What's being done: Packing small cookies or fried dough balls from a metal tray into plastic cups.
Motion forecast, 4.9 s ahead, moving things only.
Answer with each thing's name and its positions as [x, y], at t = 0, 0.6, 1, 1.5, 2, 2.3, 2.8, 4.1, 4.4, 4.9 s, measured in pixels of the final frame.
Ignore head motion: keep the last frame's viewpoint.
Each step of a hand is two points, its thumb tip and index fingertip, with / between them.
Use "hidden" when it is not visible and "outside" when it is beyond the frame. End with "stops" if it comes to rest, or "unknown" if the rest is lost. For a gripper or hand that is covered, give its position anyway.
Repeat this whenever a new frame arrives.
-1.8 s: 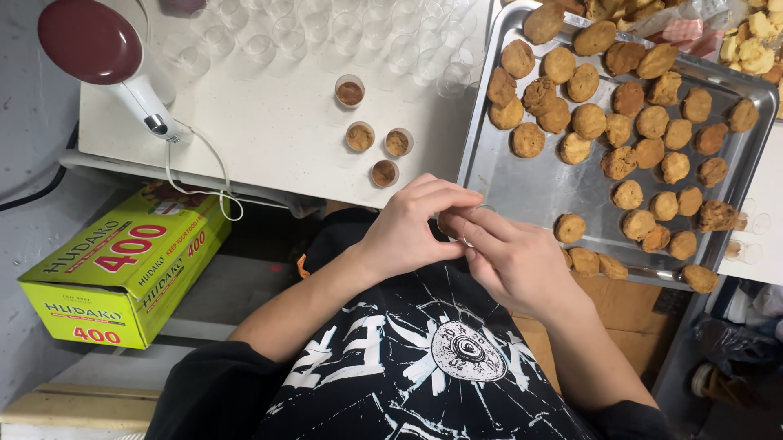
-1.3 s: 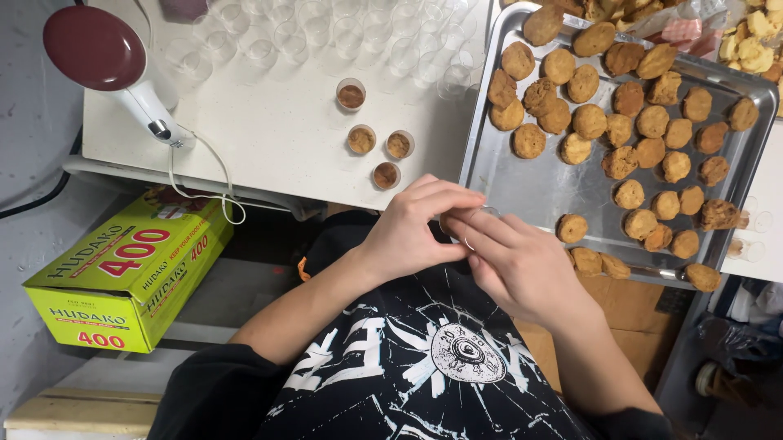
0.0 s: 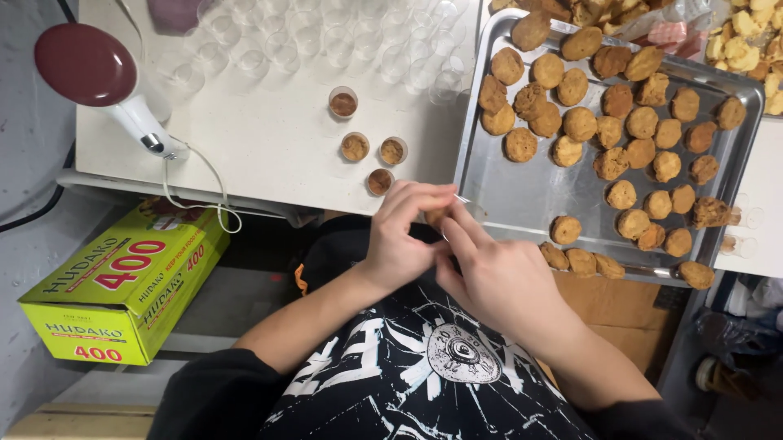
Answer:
clear plastic cup: [450, 220] [452, 224] [449, 220] [450, 227] [457, 243] stops
round golden cookie: [437, 218] [439, 221] [439, 218] [446, 229] [445, 246] [444, 247] [440, 243] [434, 242] [432, 238] [431, 246]
left hand: [460, 238]/[447, 201] [459, 238]/[447, 202] [458, 242]/[449, 204] [456, 258]/[455, 201] [443, 201]/[486, 228] [439, 199]/[482, 228] [438, 194]/[471, 230] [467, 273]/[465, 209] [471, 273]/[460, 198] [468, 266]/[439, 224]
right hand: [443, 261]/[448, 224] [450, 267]/[447, 229] [450, 264]/[445, 227] [552, 271]/[539, 260] [503, 251]/[490, 195] [490, 251]/[482, 190] [492, 247]/[469, 193] [503, 262]/[487, 198] [499, 260]/[479, 195] [506, 257]/[488, 202]

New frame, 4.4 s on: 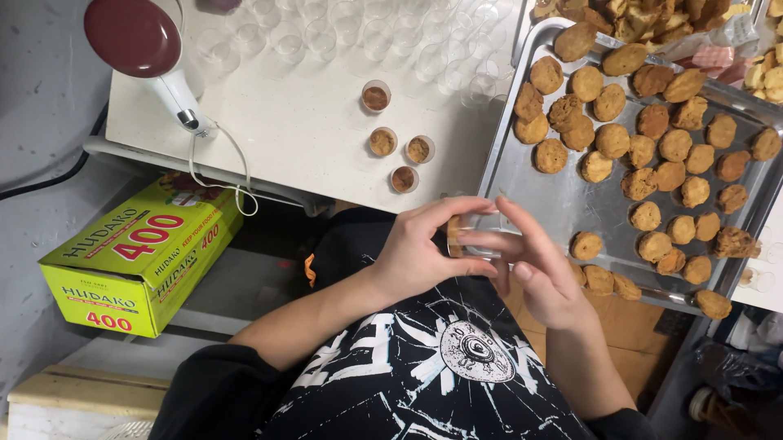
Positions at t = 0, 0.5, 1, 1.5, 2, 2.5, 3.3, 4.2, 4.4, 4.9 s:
clear plastic cup: [472, 237] [475, 242] [470, 237] [352, 145] [345, 133] stops
round golden cookie: [455, 237] [454, 245] [451, 237] [352, 146] [345, 135] stops
clear plastic cup: hidden hidden hidden hidden hidden [291, 114] [500, 196] [526, 212] [522, 213] [527, 218]
round golden cookie: [549, 156] [549, 156] [549, 156] [549, 156] [549, 156] [549, 156] [552, 158] [577, 208] [568, 210] [563, 217]
left hand: [491, 275]/[486, 199] [488, 269]/[463, 223] [486, 258]/[461, 211] [372, 158]/[350, 124] [312, 89]/[290, 47] [307, 107]/[299, 103] [513, 213]/[506, 171] [537, 229]/[539, 173] [534, 230]/[543, 179] [539, 235]/[542, 183]
right hand: [520, 265]/[503, 199] [526, 262]/[511, 206] [506, 261]/[488, 201] [572, 226]/[567, 177] [576, 239]/[572, 203] [550, 212]/[555, 199] [520, 179]/[552, 145] [561, 221]/[566, 208] [548, 225]/[552, 212] [560, 233]/[555, 218]

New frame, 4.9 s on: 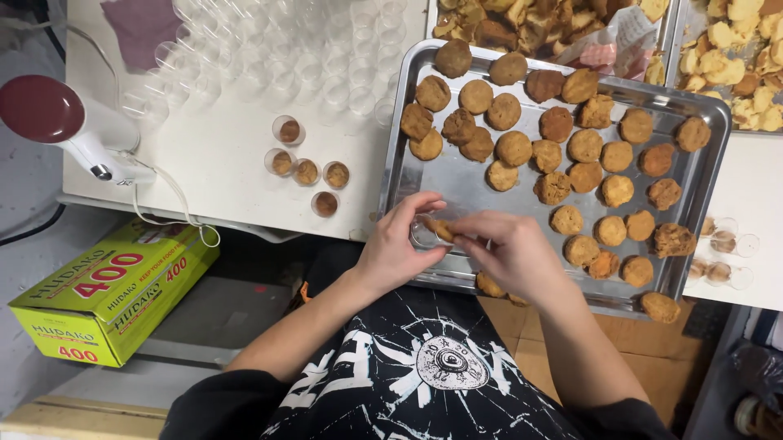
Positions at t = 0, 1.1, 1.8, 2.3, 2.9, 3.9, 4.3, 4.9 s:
clear plastic cup: [428, 230] [436, 238] [437, 230] [440, 232] [440, 229] [450, 237] stops
left hand: [444, 246]/[436, 195] [450, 260]/[454, 206] [450, 253]/[451, 206] [458, 254]/[452, 208] [452, 246]/[445, 203] [460, 261]/[462, 209] [455, 254]/[461, 200] [457, 256]/[454, 192]
right hand: [458, 243]/[453, 229] [462, 258]/[455, 245] [451, 273]/[449, 253] [443, 278]/[454, 240] [433, 283]/[445, 232] [450, 275]/[450, 243] [448, 284]/[452, 237] [454, 279]/[462, 225]

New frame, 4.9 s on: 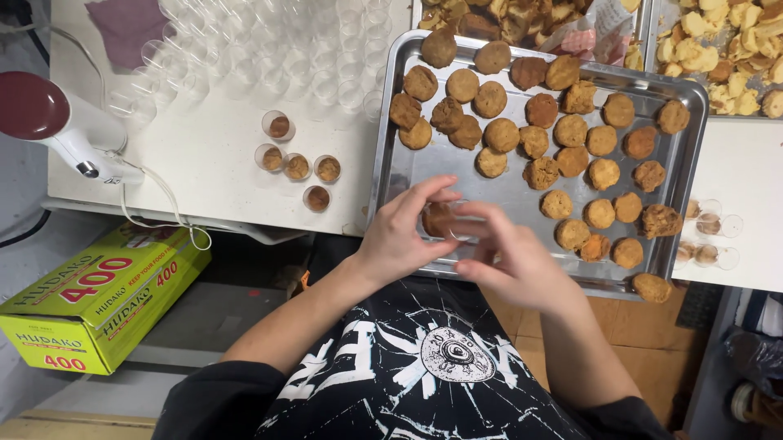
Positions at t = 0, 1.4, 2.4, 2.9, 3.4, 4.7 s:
clear plastic cup: [445, 220] [440, 231] [450, 212] [459, 217] [459, 218] [482, 231]
round golden cookie: [436, 220] [429, 232] [438, 216] [447, 221] [447, 221] [468, 232]
left hand: [455, 241]/[450, 177] [410, 182]/[465, 211] [422, 187]/[464, 213] [428, 188]/[467, 217] [433, 189]/[470, 230] [462, 207]/[483, 243]
right hand: [453, 264]/[458, 210] [454, 276]/[440, 235] [461, 244]/[446, 215] [463, 253]/[449, 218] [468, 248]/[453, 222] [474, 243]/[484, 173]

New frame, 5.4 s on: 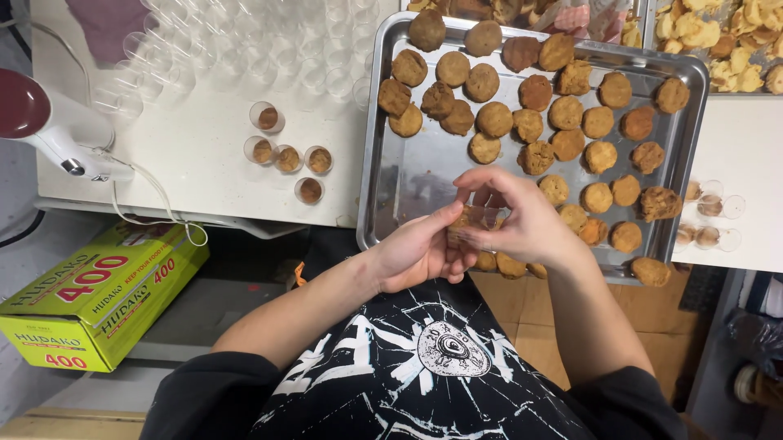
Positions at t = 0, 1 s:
left hand: [451, 202]/[475, 234] [440, 190]/[471, 218]
right hand: [462, 233]/[460, 188] [487, 244]/[474, 211]

